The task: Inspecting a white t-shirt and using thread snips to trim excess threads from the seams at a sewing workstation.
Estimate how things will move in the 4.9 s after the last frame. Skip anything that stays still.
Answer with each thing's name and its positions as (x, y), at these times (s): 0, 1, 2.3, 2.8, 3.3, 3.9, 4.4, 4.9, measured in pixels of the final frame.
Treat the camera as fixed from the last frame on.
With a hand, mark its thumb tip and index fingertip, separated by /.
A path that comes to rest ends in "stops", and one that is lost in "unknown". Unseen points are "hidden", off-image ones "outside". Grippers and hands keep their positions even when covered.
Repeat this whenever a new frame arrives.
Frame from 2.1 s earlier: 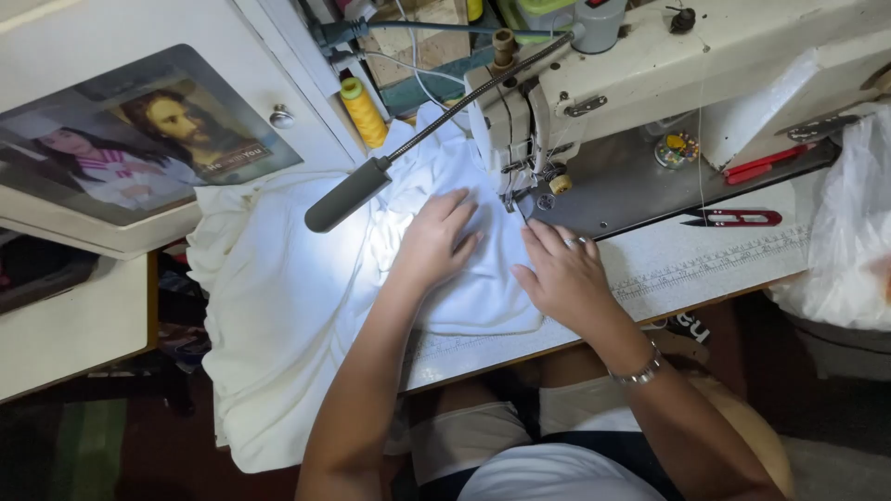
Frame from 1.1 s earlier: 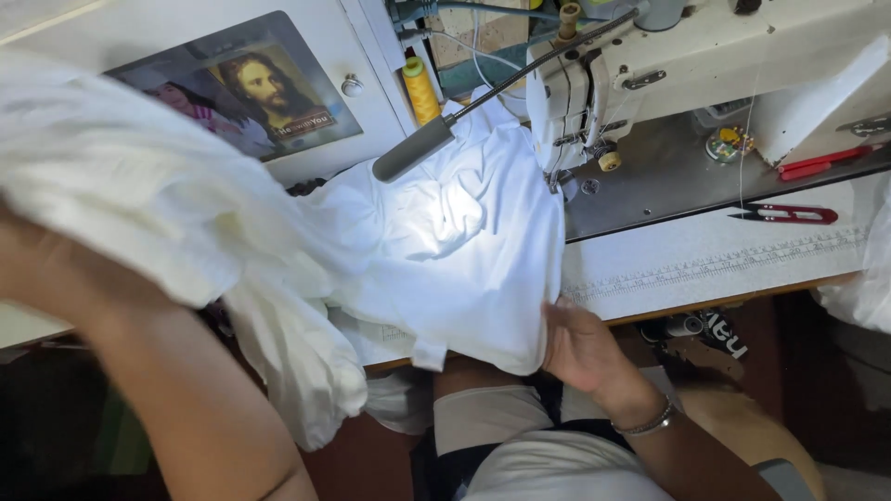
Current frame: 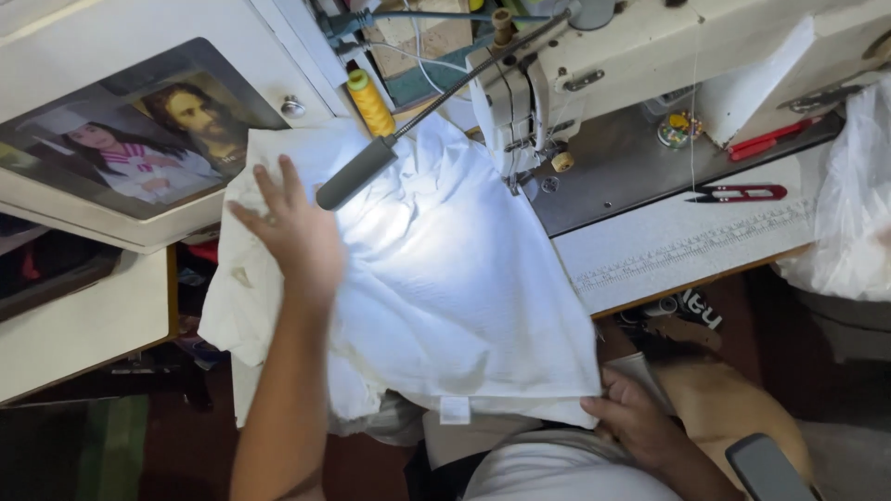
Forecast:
left hand: (310, 241)/(309, 222) (537, 238)/(534, 209) (525, 258)/(534, 230) (530, 262)/(541, 238) (526, 252)/(530, 231) (527, 256)/(533, 228) (530, 270)/(529, 229) (538, 286)/(551, 255)
right hand: (581, 402)/(571, 381) (590, 368)/(599, 371) (593, 337)/(582, 335) (597, 333)/(582, 329) (594, 349)/(589, 316) (586, 351)/(575, 316) (580, 354)/(569, 317) (587, 353)/(582, 315)

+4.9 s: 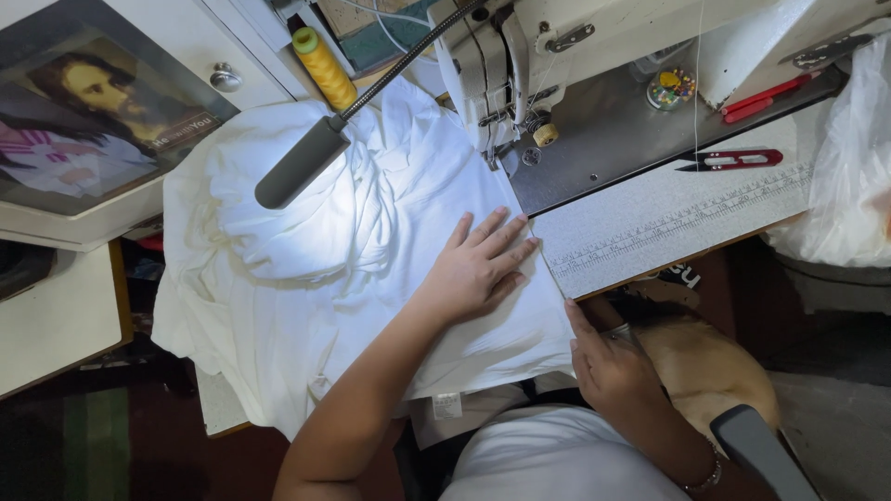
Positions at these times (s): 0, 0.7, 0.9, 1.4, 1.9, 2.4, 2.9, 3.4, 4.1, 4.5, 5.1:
left hand: (522, 275)/(535, 241) (519, 278)/(543, 262) (512, 282)/(527, 257) (535, 298)/(534, 247) (532, 300)/(532, 249) (526, 302)/(527, 249) (524, 300)/(526, 245) (522, 283)/(525, 230) (512, 245)/(513, 196) (506, 224)/(487, 178) (488, 186)/(463, 145)
right hand: (576, 344)/(571, 305) (584, 343)/(576, 304) (579, 346)/(566, 312) (566, 351)/(558, 308) (556, 344)/(552, 310) (543, 346)/(543, 313) (536, 348)/(536, 310) (534, 335)/(534, 298) (523, 295)/(528, 262) (515, 270)/(520, 235) (505, 235)/(504, 198)

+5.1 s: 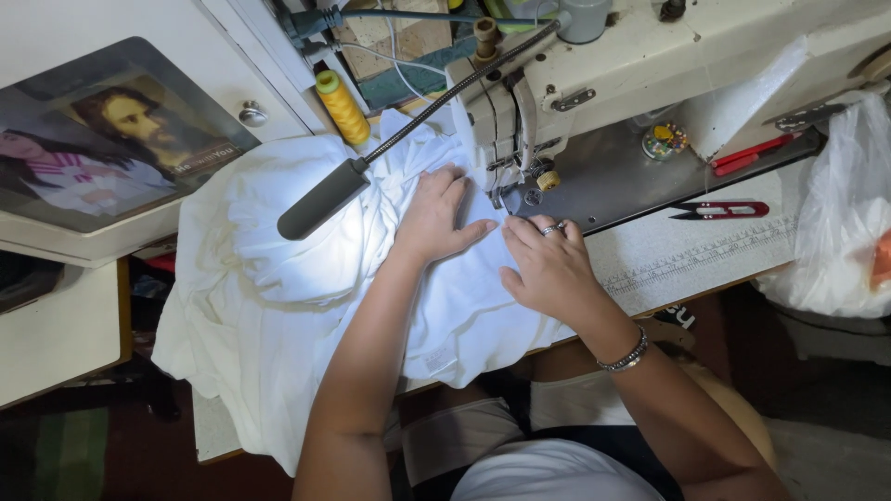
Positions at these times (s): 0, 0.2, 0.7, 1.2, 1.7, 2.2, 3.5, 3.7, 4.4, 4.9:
white t-shirt: (352, 283) (351, 284) (362, 277) (354, 271) (340, 316) (391, 308) (353, 281) stops
left hand: (492, 223)/(469, 184) (488, 220)/(465, 181) (381, 334)/(324, 273) (230, 319)/(200, 315) (39, 213)/outside (356, 348)/(359, 329) (536, 267)/(543, 252) (539, 265)/(541, 255) (533, 267)/(543, 257) (538, 264)/(543, 245)
right hand: (507, 271)/(506, 236) (503, 267)/(503, 232) (552, 316)/(570, 279) (554, 290)/(542, 274) (539, 437)/(495, 401) (607, 411)/(597, 378) (567, 271)/(567, 266) (562, 270)/(560, 259) (551, 271)/(550, 267) (560, 260)/(552, 259)

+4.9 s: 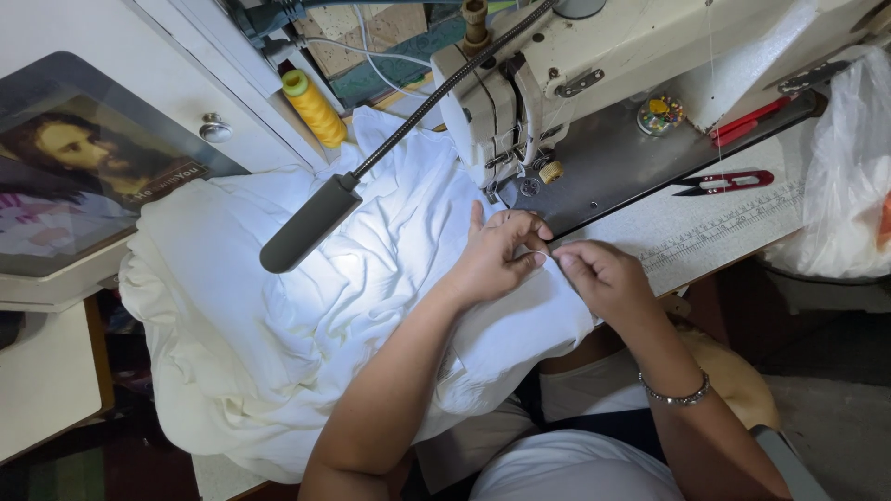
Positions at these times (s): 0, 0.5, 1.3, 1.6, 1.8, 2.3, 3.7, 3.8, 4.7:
left hand: (543, 260)/(546, 239) (542, 262)/(548, 238) (546, 263)/(554, 252) (549, 263)/(555, 256) (545, 263)/(553, 260) (542, 266)/(545, 267) (517, 300)/(537, 297) (518, 300)/(540, 298) (512, 313)/(538, 294)
right hand: (566, 253)/(557, 253) (554, 270)/(559, 271) (558, 276)/(564, 273) (561, 276)/(567, 273) (560, 280)/(565, 274) (570, 301)/(561, 295) (556, 345)/(548, 314) stops

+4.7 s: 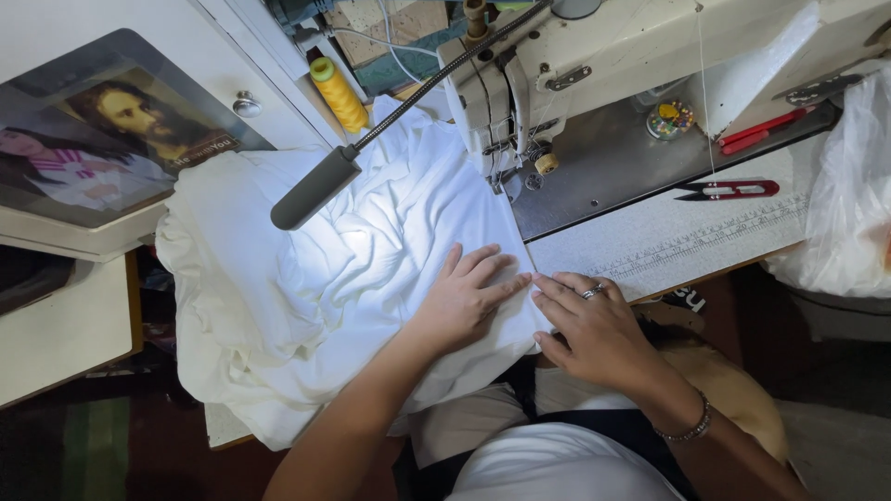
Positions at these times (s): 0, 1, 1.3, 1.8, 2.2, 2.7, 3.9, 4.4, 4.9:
white t-shirt: (351, 278) (350, 276) (351, 275) (351, 278) (352, 276) (353, 276) (350, 280) (355, 266) (367, 288)
left hand: (501, 298)/(526, 282) (497, 296)/(528, 278) (497, 296)/(526, 275) (495, 268)/(519, 248) (494, 257)/(514, 231) (493, 245)/(508, 225) (468, 224)/(474, 208) (316, 330)/(317, 308) (176, 305)/(177, 280)
right hand: (539, 336)/(536, 303) (534, 335)/(533, 301) (532, 333)/(529, 295) (523, 306)/(523, 270) (518, 295)/(522, 257) (515, 283)/(518, 243) (532, 285)/(543, 235) (548, 319)/(539, 307) (527, 377)/(502, 376)

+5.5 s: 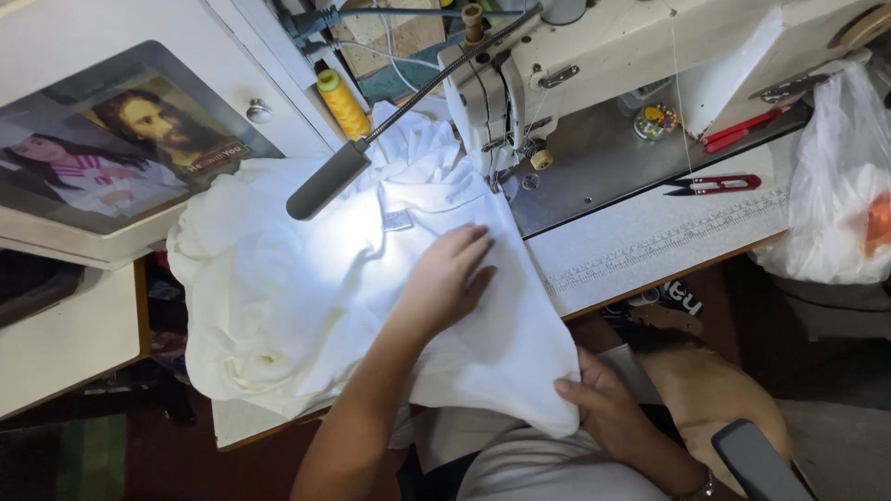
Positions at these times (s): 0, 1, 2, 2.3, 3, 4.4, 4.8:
left hand: (492, 269)/(491, 238) (512, 269)/(499, 224) (514, 276)/(516, 231) (514, 277)/(520, 233) (512, 276)/(520, 232) (508, 278)/(513, 255) (524, 287)/(513, 256)
right hand: (559, 385)/(542, 349) (569, 363)/(574, 363) (571, 365)/(588, 359) (573, 367)/(578, 356) (568, 360)/(580, 359) (562, 378)/(546, 328) (556, 376)/(545, 326)

